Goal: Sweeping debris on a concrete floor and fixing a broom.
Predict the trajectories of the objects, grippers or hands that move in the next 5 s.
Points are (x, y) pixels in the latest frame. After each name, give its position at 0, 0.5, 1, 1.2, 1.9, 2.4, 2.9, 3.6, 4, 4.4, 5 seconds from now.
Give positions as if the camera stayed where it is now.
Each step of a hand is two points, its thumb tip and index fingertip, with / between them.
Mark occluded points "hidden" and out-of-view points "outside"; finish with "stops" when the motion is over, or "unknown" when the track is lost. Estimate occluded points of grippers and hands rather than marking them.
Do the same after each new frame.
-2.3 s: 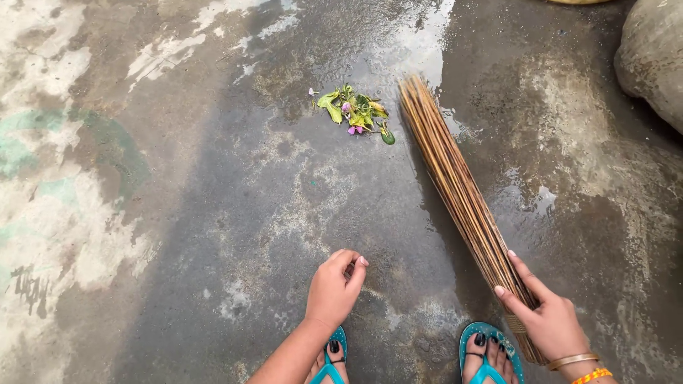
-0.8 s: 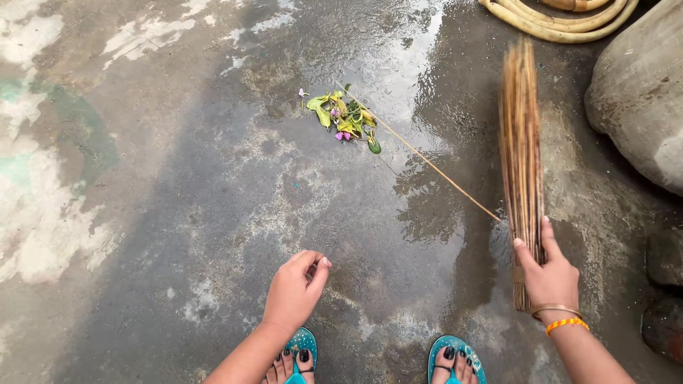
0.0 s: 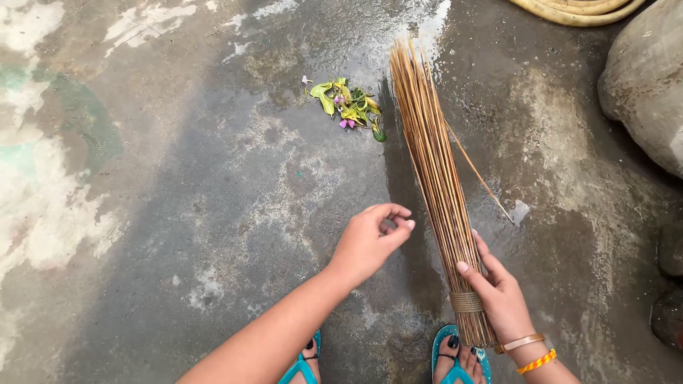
brown stick broom: (440, 192) (421, 210) (368, 151) (360, 156) (365, 160) (379, 158) (378, 150) (379, 149) (384, 147) (393, 149) (409, 155)
single thin broom stick: (465, 156) (465, 156) (465, 156) (451, 145) (513, 96) (482, 100) (395, 152) (408, 137) (543, 108) (633, 78) (491, 90)
left hand: (411, 226)/(406, 217) (422, 243)/(401, 229) (397, 257)/(373, 216) (388, 246)/(365, 210) (390, 248)/(370, 213) (399, 249)/(374, 211) (398, 246)/(370, 205) (394, 243)/(374, 204) (396, 249)/(376, 205) (399, 255)/(386, 207) (405, 262)/(390, 207)
right hand: (465, 267)/(473, 235) (440, 301)/(459, 259) (453, 241)/(462, 228) (445, 242)/(453, 232) (430, 215)/(427, 215) (409, 242)/(411, 237) (407, 276)/(412, 270) (405, 276)/(408, 268) (424, 222)/(416, 219) (432, 191)/(426, 187) (439, 150)/(437, 152)

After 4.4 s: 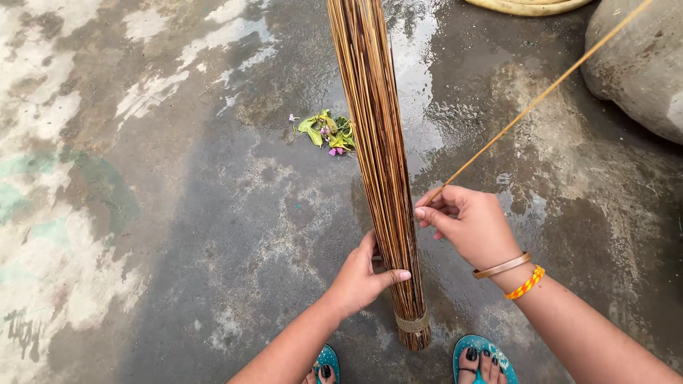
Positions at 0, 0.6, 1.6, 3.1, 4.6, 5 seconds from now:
brown stick broom: (384, 171) (400, 174) (408, 167) (400, 154) (320, 235) (320, 235)
single thin broom stick: (523, 114) (420, 131) (432, 97) (477, 124) (393, 218) (397, 251)
left hand: (407, 274)/(388, 227) (413, 280)/(392, 227) (417, 286)/(398, 233) (417, 276)/(395, 223) (353, 276)/(339, 270) (399, 253)/(387, 251)
right hand: (425, 207)/(420, 204) (423, 168)/(424, 169) (433, 138)/(438, 138) (472, 169)/(470, 171) (422, 250)/(420, 248) (439, 251)/(453, 250)

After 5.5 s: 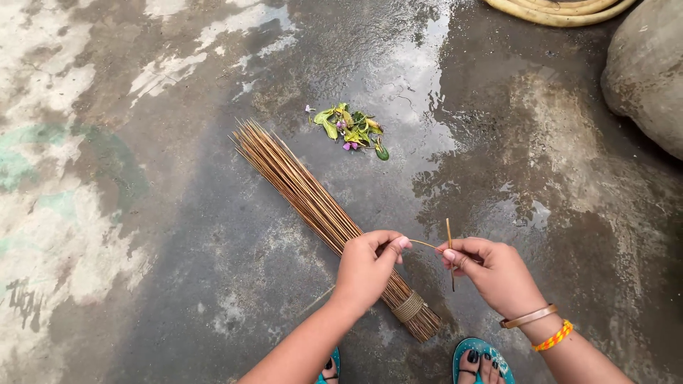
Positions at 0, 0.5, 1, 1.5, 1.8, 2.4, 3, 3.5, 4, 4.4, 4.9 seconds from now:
single thin broom stick: (425, 244) (425, 258) (419, 261) (431, 272) (426, 268) (424, 256) (425, 262) (428, 263) (429, 276) (429, 284) (426, 287)
left hand: (404, 245)/(407, 248) (405, 239)/(421, 233) (412, 255)/(393, 225) (408, 271)/(420, 268) (410, 267)/(419, 270) (417, 249)/(423, 251) (416, 253)/(427, 254) (418, 261)/(421, 258) (419, 279)/(418, 281) (422, 287)/(422, 295) (416, 288)/(418, 295)
right hand: (451, 256)/(444, 249) (433, 262)/(417, 263) (443, 272)/(435, 268) (456, 277)/(441, 271) (440, 277)/(432, 272) (428, 270)/(419, 260) (424, 275)/(414, 269) (433, 273)/(429, 260) (444, 279)/(434, 277) (440, 285)/(429, 278) (436, 291)/(431, 295)

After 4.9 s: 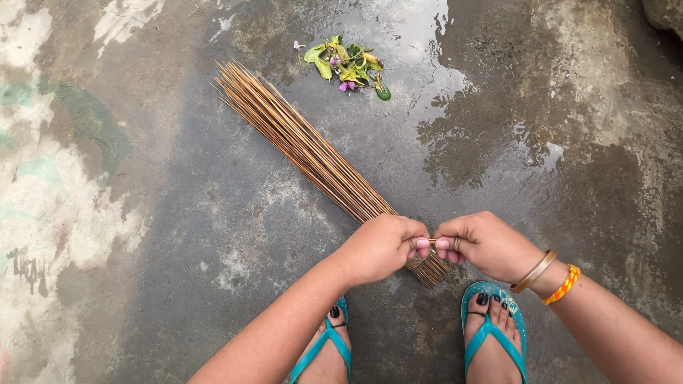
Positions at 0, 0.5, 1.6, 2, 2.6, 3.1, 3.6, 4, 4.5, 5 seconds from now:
single thin broom stick: (432, 241) (436, 219) (434, 193) (414, 183) (420, 180) (422, 188) (426, 204) (418, 200) (421, 210) (427, 204)
left hand: (421, 243)/(424, 250) (430, 221)/(432, 239) (430, 189)/(436, 201) (409, 176)/(417, 186) (414, 173)/(427, 183) (421, 187)/(427, 194) (425, 200)/(431, 208) (412, 192)/(421, 197) (415, 193)/(424, 201) (433, 199)/(431, 211)
right hand: (443, 244)/(437, 249) (448, 220)/(441, 243) (437, 204)/(425, 213) (429, 210)/(418, 193) (425, 208)/(420, 181) (442, 201)/(441, 188) (447, 209)/(437, 212) (447, 211)/(433, 203) (447, 210)/(440, 206) (446, 209)/(444, 199)

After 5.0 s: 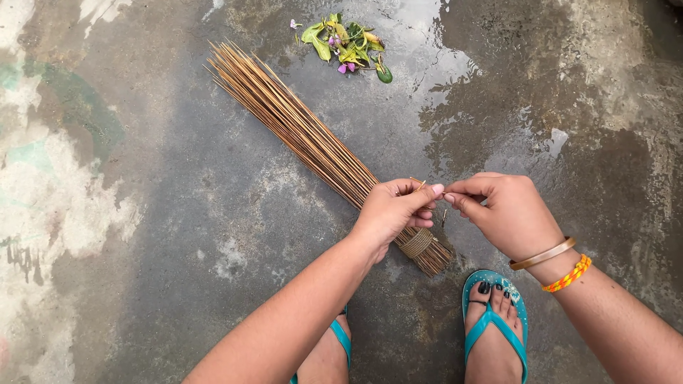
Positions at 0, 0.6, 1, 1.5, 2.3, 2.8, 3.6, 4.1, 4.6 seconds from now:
single thin broom stick: (432, 192) (436, 195) (424, 188) (435, 187) (379, 82) stops
left hand: (439, 186)/(436, 199) (440, 194)/(445, 204) (425, 183)/(434, 188) (436, 183)/(447, 193) (388, 122)/(396, 121) (438, 212)/(437, 206) (443, 209)/(451, 184) (410, 99)/(409, 75) (426, 166)/(413, 168)
right hand: (452, 198)/(450, 187) (444, 204)/(450, 200) (433, 211)/(432, 187) (447, 193)/(452, 182) (473, 201)/(471, 185) (458, 230)/(448, 213) (451, 196)/(445, 201) (461, 186)/(457, 193) (442, 222)/(438, 217)

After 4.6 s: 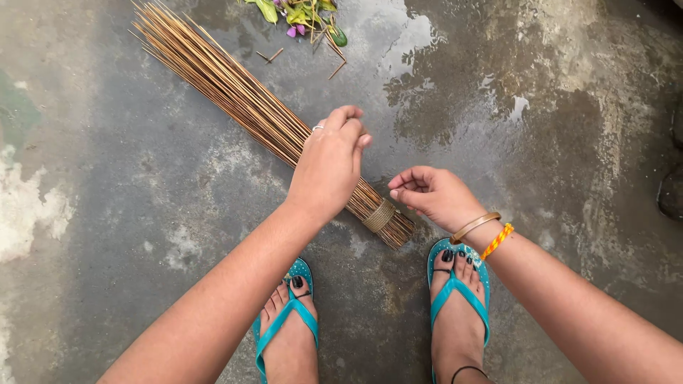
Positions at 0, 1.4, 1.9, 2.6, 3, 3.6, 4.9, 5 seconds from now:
brown stick broom: (273, 124) (264, 126) (390, 95) (464, 114) (474, 134) (497, 98) (318, 189) (325, 161)
left hand: (371, 137)/(359, 140) (341, 172)/(338, 168) (362, 194)/(348, 177) (364, 206)/(359, 199) (367, 202)/(362, 198) (344, 193)/(341, 192) (296, 160)/(305, 154) (300, 162)/(309, 158)
right hand: (395, 195)/(392, 190) (370, 220)/(385, 172) (394, 216)/(411, 187) (443, 216)/(487, 170) (478, 232)/(519, 188) (484, 179)/(533, 131) (413, 250)/(394, 200) (415, 238)/(401, 184)

